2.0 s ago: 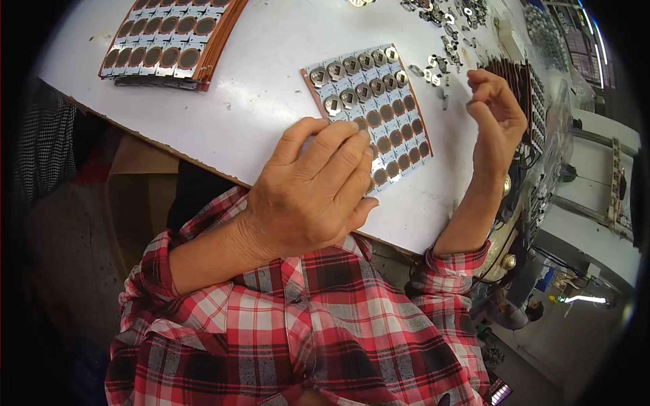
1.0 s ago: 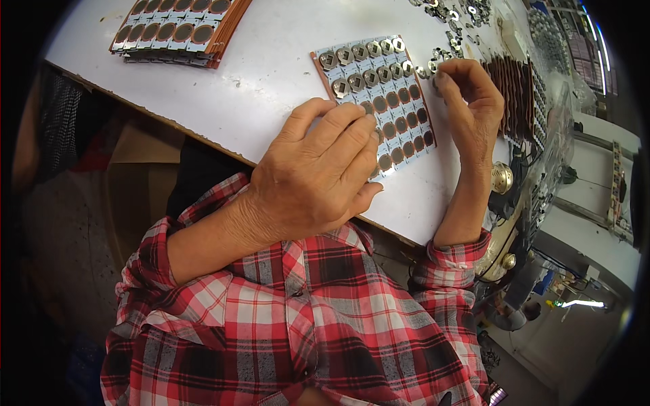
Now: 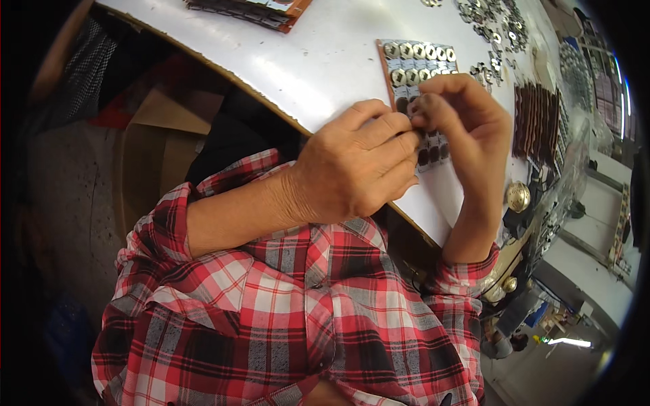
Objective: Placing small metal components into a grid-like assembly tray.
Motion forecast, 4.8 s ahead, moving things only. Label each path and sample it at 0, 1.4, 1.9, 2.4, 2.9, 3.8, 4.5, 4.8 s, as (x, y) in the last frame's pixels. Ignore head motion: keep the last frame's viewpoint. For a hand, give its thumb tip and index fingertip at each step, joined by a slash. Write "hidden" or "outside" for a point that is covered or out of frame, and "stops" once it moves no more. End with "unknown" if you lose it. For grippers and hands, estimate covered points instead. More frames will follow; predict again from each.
small silver metal clip: (418, 110) (410, 105) (405, 104) stops
right hand: (426, 100)/(423, 86) (418, 109)/(422, 105) (413, 108)/(416, 105) (416, 110)/(416, 98) (487, 111)/(490, 106) (425, 99)/(428, 86) (468, 92)/(471, 76) (480, 90)/(483, 72)

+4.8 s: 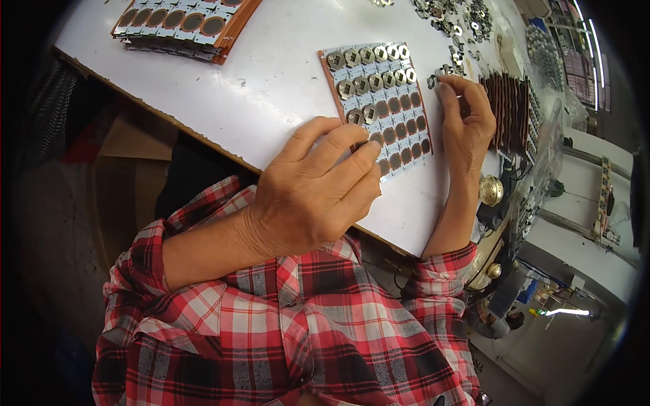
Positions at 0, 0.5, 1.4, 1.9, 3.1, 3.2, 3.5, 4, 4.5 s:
small silver metal clip: hidden hidden (448, 87) (387, 113) (382, 109) stops
small silver metal clip: hidden hidden hidden hidden (440, 88) (438, 87) (448, 95) (398, 109) (394, 106)
right hand: (444, 89)/(446, 70) (487, 99)/(489, 92) (455, 89)/(449, 81) (398, 111)/(392, 96) (447, 97)/(449, 81) (444, 95)/(446, 81) (456, 89)/(448, 87) (403, 106)/(403, 88) (401, 106)/(401, 91)

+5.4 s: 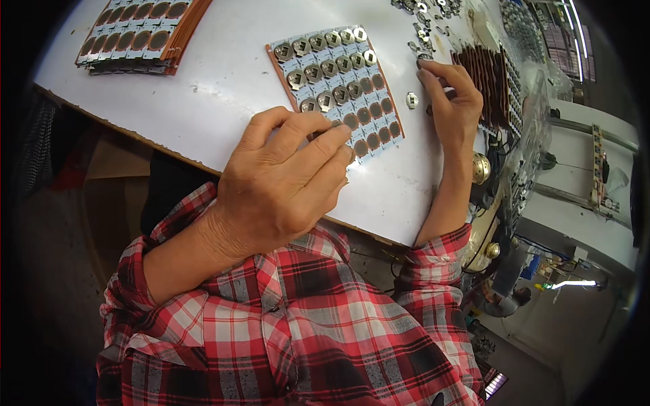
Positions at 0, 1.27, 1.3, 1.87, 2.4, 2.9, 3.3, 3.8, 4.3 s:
small silver metal clip: (422, 61) (374, 88) (374, 87) (367, 85) stops
small silver metal clip: hidden hidden hidden hidden (411, 99) (412, 87) (381, 85) stops
right hand: (425, 76)/(423, 61) (382, 93)/(379, 78) (382, 91)/(379, 77) (394, 89)/(396, 64) (413, 108)/(413, 91) (419, 90)/(412, 72) (395, 85)/(386, 64) (391, 84)/(400, 54) (390, 87)/(397, 64)

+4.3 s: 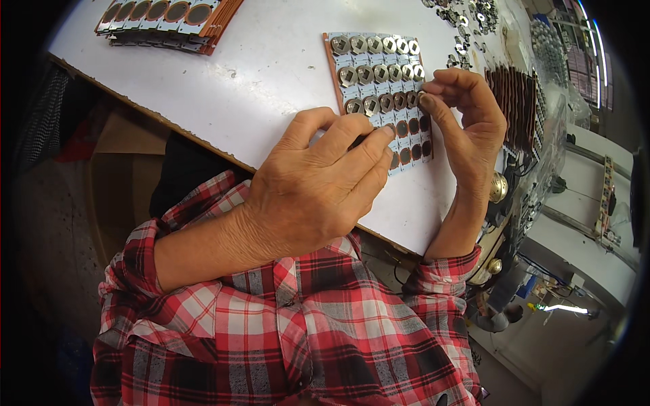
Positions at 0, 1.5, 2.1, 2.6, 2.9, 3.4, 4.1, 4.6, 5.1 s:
grid assembly tray: (388, 101) (392, 81) stops
small silver metal clip: (421, 98) (424, 75) stops
small silver metal clip: hidden (455, 120) (380, 118) (374, 123) (371, 120) stops
small silver metal clip: hidden hidden hidden hidden hidden hidden (457, 117) (458, 115) (406, 116)
left hand: (359, 180)/(380, 150) (333, 82)/(362, 54) (357, 96)/(372, 57) (356, 95)/(375, 61) (359, 92)/(378, 65) (338, 94)/(364, 69) (353, 85)/(375, 68) (367, 109)/(391, 89) (380, 111)/(398, 87)
right hand: (425, 97)/(436, 75) (458, 117)/(461, 120) (390, 112)/(388, 100) (381, 117)/(382, 103) (381, 121)/(381, 110) (457, 73)/(454, 60) (492, 106)/(496, 98) (460, 116)/(460, 110) (408, 118)/(401, 115)

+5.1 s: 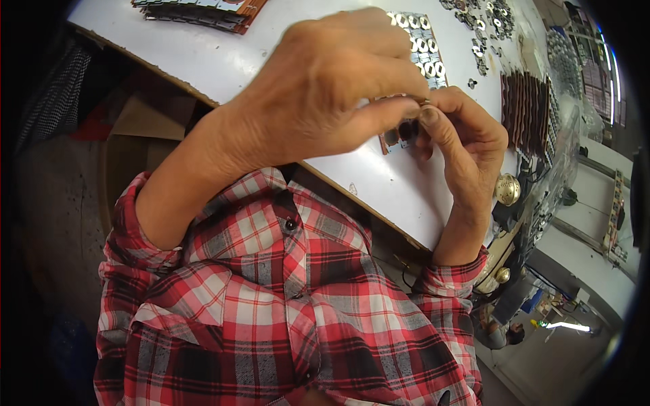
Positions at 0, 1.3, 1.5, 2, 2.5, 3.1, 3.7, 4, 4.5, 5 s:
small silver metal clip: (424, 105) (415, 115) (409, 112) (394, 108) stops
small silver metal clip: hidden hidden hidden (479, 83) (498, 89) (420, 108) (415, 102) (414, 105) (408, 106) (408, 106)
left hand: (398, 99)/(416, 76) (402, 128)/(411, 62) (401, 126)/(411, 58) (397, 98)/(418, 49) (395, 105)/(415, 50) (383, 93)/(410, 48) (395, 115)/(406, 52) (395, 102)/(423, 62) (368, 106)/(394, 54) unknown
right hand: (425, 109)/(418, 106) (419, 116)/(418, 100) (415, 115)/(412, 104) (478, 92)/(481, 77) (499, 86)/(480, 82) (427, 103)/(418, 95) (420, 103)/(418, 91) (425, 102)/(419, 86) (495, 86)/(492, 63) (477, 102)/(472, 89)

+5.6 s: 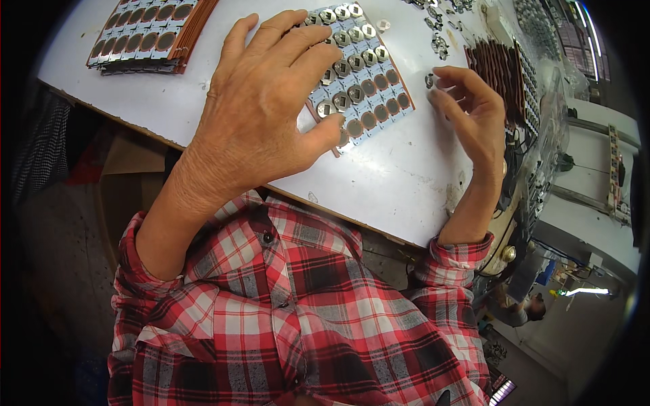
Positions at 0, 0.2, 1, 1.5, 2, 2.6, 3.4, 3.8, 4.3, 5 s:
small silver metal clip: (430, 80) (432, 76) (394, 97) (378, 103) (375, 98) (370, 96) stops
small silver metal clip: (383, 25) (383, 25) (383, 25) (383, 25) (383, 25) (383, 25) (397, 93) (386, 95) stops
right hand: (444, 85)/(441, 76) (438, 81)/(435, 73) (404, 91)/(394, 80) (386, 93)/(386, 86) (382, 98)/(382, 90) (408, 44)/(407, 42) (412, 86)/(403, 71) (394, 95)/(392, 71) (392, 96)/(396, 66) (393, 103)/(390, 76)

